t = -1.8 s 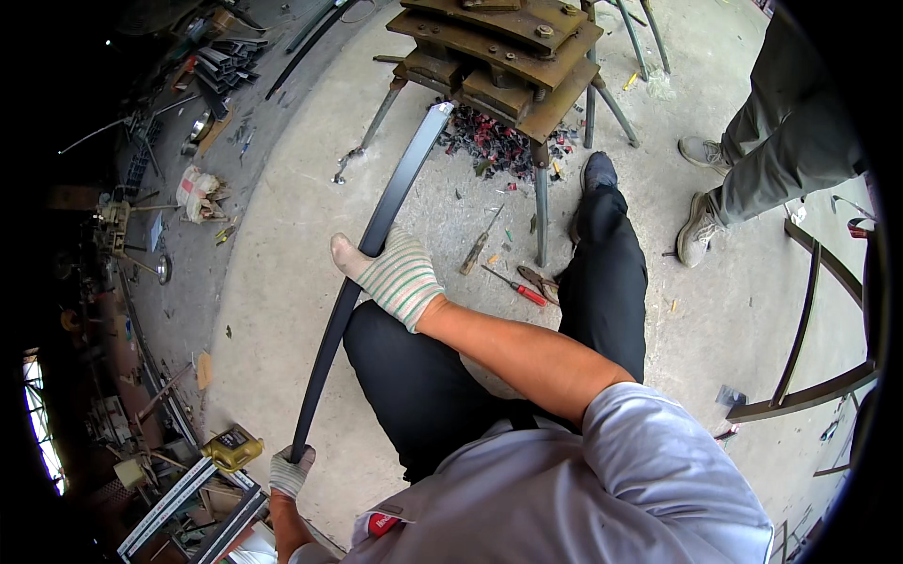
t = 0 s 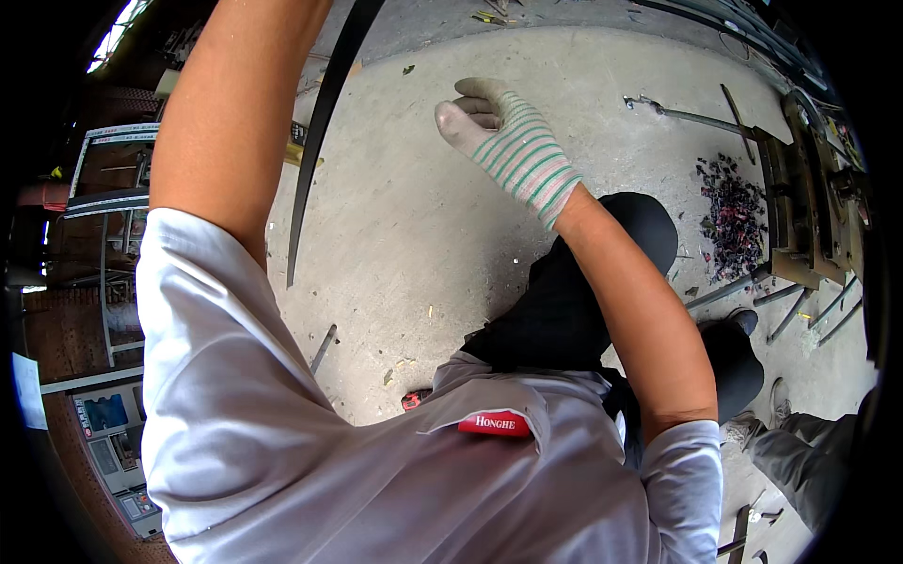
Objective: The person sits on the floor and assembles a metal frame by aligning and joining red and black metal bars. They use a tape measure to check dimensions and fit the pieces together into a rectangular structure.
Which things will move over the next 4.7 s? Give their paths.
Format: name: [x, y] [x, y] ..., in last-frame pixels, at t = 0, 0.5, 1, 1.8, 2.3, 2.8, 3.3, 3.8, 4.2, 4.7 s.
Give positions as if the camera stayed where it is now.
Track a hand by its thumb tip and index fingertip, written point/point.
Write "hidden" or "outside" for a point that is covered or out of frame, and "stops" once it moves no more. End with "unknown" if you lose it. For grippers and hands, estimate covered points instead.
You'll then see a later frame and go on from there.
long black metal bar with red film: hidden [435, 2] [547, 19] [642, 198] [631, 212] [634, 215] [638, 217] [644, 215] stops
right hand: [438, 113]/[470, 85] [449, 113]/[474, 84] [577, 76]/[596, 69] [726, 190]/[746, 185] [752, 220]/[740, 233] [747, 218]/[738, 233] [749, 215]/[741, 232] stops

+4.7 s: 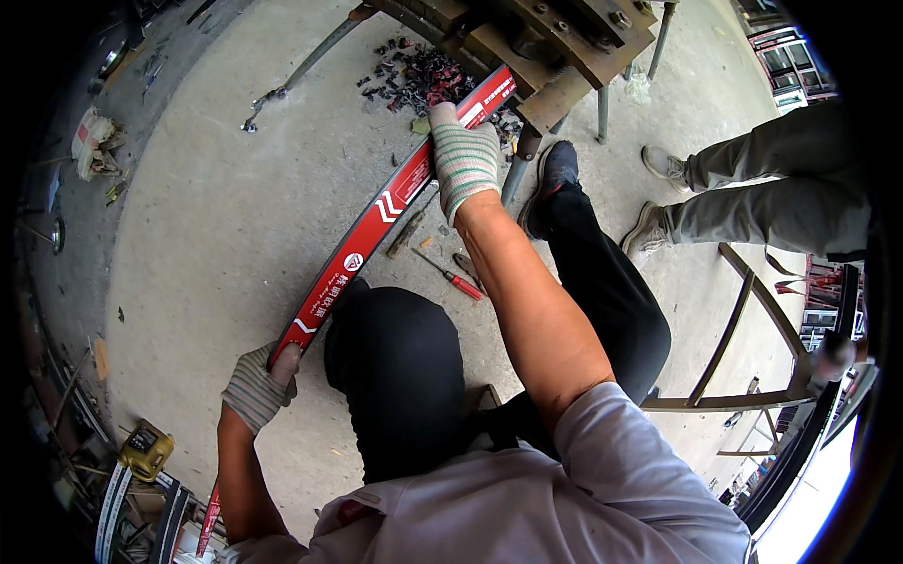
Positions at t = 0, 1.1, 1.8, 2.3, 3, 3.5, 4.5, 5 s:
long black metal bar with red film: [319, 303] [327, 274] [320, 277] [312, 282] [304, 276] [302, 275] [302, 282] [266, 369]
left hand: [296, 344]/[293, 374] [299, 318]/[291, 353] [304, 306]/[295, 343] [300, 301]/[294, 330] [298, 292]/[290, 324] [300, 288]/[289, 317] [303, 289]/[295, 320] [262, 388]/[262, 412]
right hand: [443, 108]/[445, 125] [465, 85]/[460, 106] [434, 105]/[441, 124] [409, 121]/[410, 141] [443, 253]/[441, 273] [456, 259]/[453, 275] [456, 263]/[452, 276] [459, 265]/[457, 269]

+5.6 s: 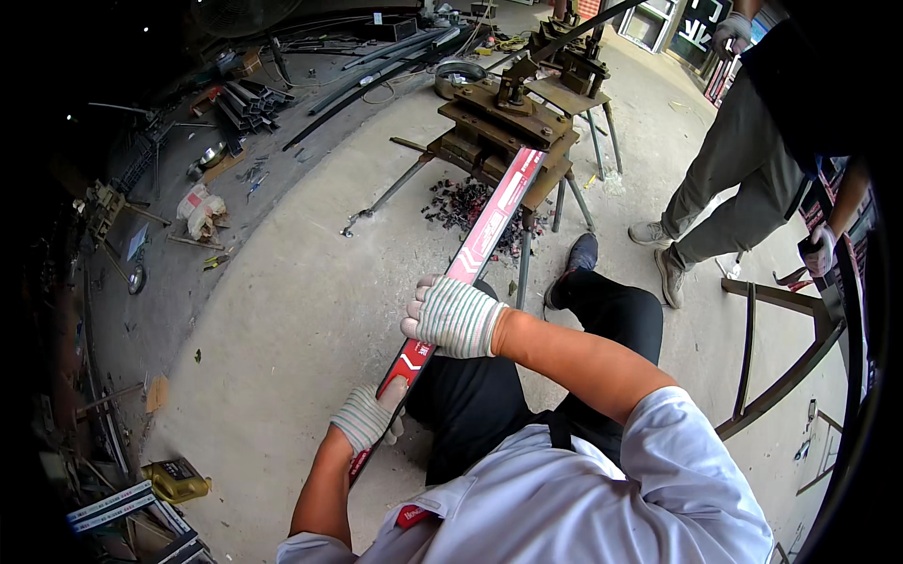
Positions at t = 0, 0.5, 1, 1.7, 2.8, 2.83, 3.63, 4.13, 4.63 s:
long black metal bar with red film: [409, 367] [391, 421] [341, 450] [281, 215] [364, 199] [361, 200] [292, 207] [370, 175] [435, 0]
black tape measure: [543, 335] [543, 335] [543, 335] [543, 335] [543, 335] [543, 335] [540, 336] [542, 313] [602, 180]
left hand: [401, 379]/[397, 414] [392, 468]/[359, 457] [336, 496]/[299, 470] [319, 249]/[250, 197] [317, 175]/[322, 182] [315, 176]/[319, 183] [296, 170]/[295, 179] [372, 142]/[374, 152] [490, 8]/[491, 25]
right hand: [431, 350]/[417, 328] [458, 338]/[450, 315] [499, 327]/[507, 306] [527, 309]/[532, 298] [496, 330]/[508, 317] [489, 332]/[502, 317] [543, 348]/[534, 331] [536, 321]/[534, 319] [587, 190]/[582, 164]

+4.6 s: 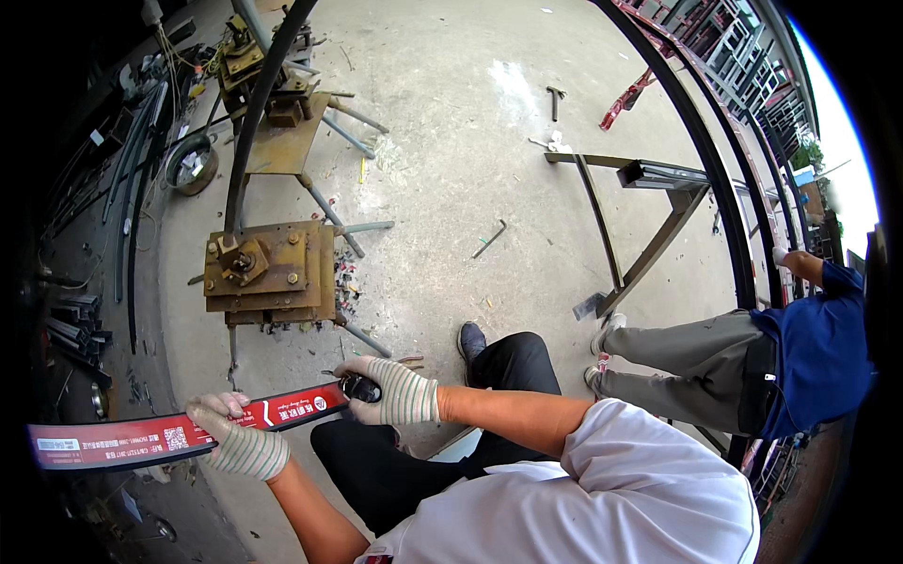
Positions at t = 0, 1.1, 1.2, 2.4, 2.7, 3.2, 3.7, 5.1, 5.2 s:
long black metal bar with red film: [176, 437] [420, 16] [389, 22] [630, 55] [654, 73] [650, 65] [653, 53] [647, 33] [638, 25]
black tape measure: [360, 388] [697, 301] [680, 322] [708, 180] [713, 135] [693, 96] [684, 61] [671, 37] [662, 21]
left hand: [192, 398]/[206, 399] [734, 171]/[728, 183] [711, 169]/[707, 180] [649, 100]/[650, 104] [660, 117]/[658, 124] [648, 104]/[642, 105] [652, 84]/[645, 92] [647, 62]/[644, 68] [638, 51]/[635, 55]
right hand: [357, 404]/[339, 373] [661, 311]/[673, 278] [650, 330]/[659, 304] [665, 204]/[668, 212] [679, 148]/[679, 160] [660, 101]/[661, 123] [659, 65]/[660, 90] [651, 45]/[654, 68] [644, 31]/[648, 52]

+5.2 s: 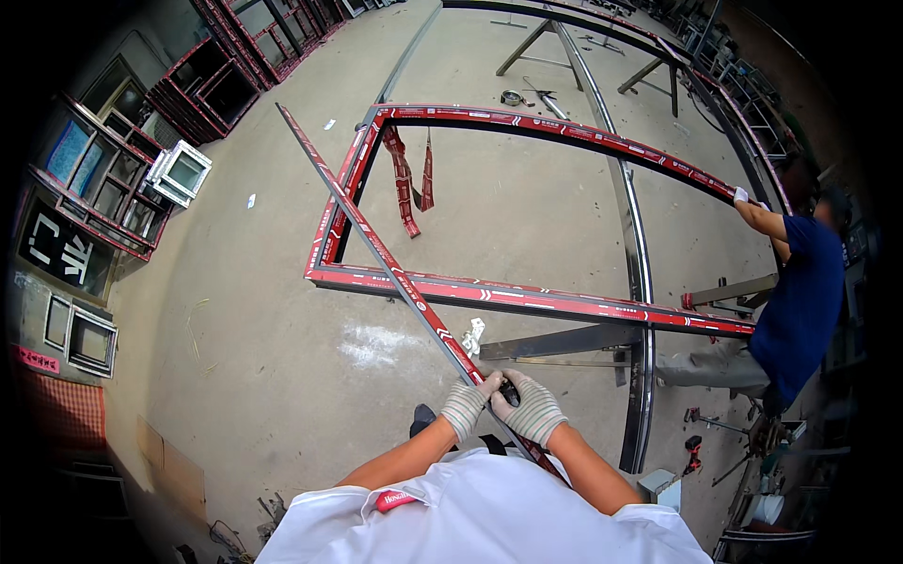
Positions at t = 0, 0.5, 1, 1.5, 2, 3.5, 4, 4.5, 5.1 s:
long black metal bar with red film: [420, 305] [261, 297] [206, 250] [213, 178] [259, 122] [373, 77] [378, 83] [384, 86] [386, 85]
black tape measure: [508, 392] [333, 345] [247, 273] [234, 213] [261, 150] [371, 93] [374, 98] stops
large red and black rectangular frame: [593, 219] [593, 219] [593, 219] [593, 219] [593, 219] [501, 274] [479, 280] [478, 278] [489, 281]
left hand: [497, 377]/[500, 380] [337, 338]/[336, 331] [248, 276]/[250, 277] [232, 204]/[239, 205] [264, 144]/[272, 155] [373, 85]/[377, 88] [379, 89]/[381, 94] stops
right hand: [495, 396]/[508, 372] [314, 350]/[331, 336] [232, 275]/[248, 274] [224, 212]/[241, 212] [254, 144]/[268, 151] [396, 120]/[407, 140] [396, 121]/[403, 139] [395, 112]/[404, 137] [398, 118]/[407, 140]

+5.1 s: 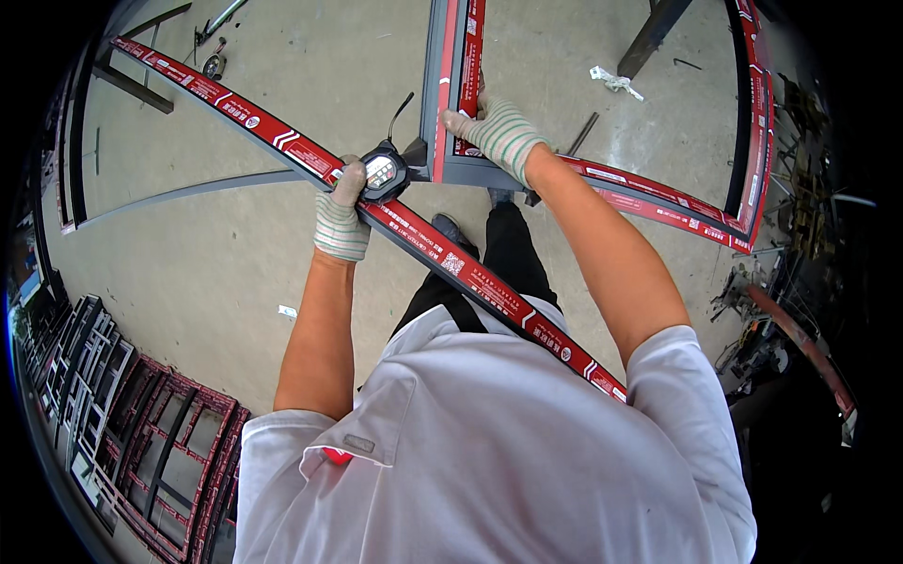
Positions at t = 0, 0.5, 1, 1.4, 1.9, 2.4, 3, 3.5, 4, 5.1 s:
long black metal bar with red film: [325, 168] [324, 165] [324, 166] [323, 166] [324, 172] [326, 176] [302, 150] [271, 123] [232, 37] [251, 74]
black tape measure: [382, 172] [383, 172] [383, 173] [383, 174] [382, 176] [383, 177] [373, 140] [359, 125] [325, 33] [298, 76]
large red and black rectangular frame: [621, 42] [621, 43] [622, 39] [618, 36] [610, 36] [611, 28] outside hidden hidden hidden
left hand: [360, 164]/[364, 163] [360, 162]/[367, 163] [360, 165]/[364, 162] [359, 164]/[363, 160] [358, 170]/[364, 168] [359, 175]/[359, 169] [353, 134]/[365, 132] [334, 117]/[346, 122] [299, 34]/[307, 34] [265, 70]/[302, 74]
right hand: [436, 117]/[464, 106] [440, 118]/[464, 107] [444, 120]/[466, 107] [446, 118]/[458, 108] [444, 119]/[464, 112] [448, 121]/[468, 129] [444, 124]/[465, 130] [435, 136]/[470, 97] [418, 158]/[444, 129] [283, 95]/[315, 59]

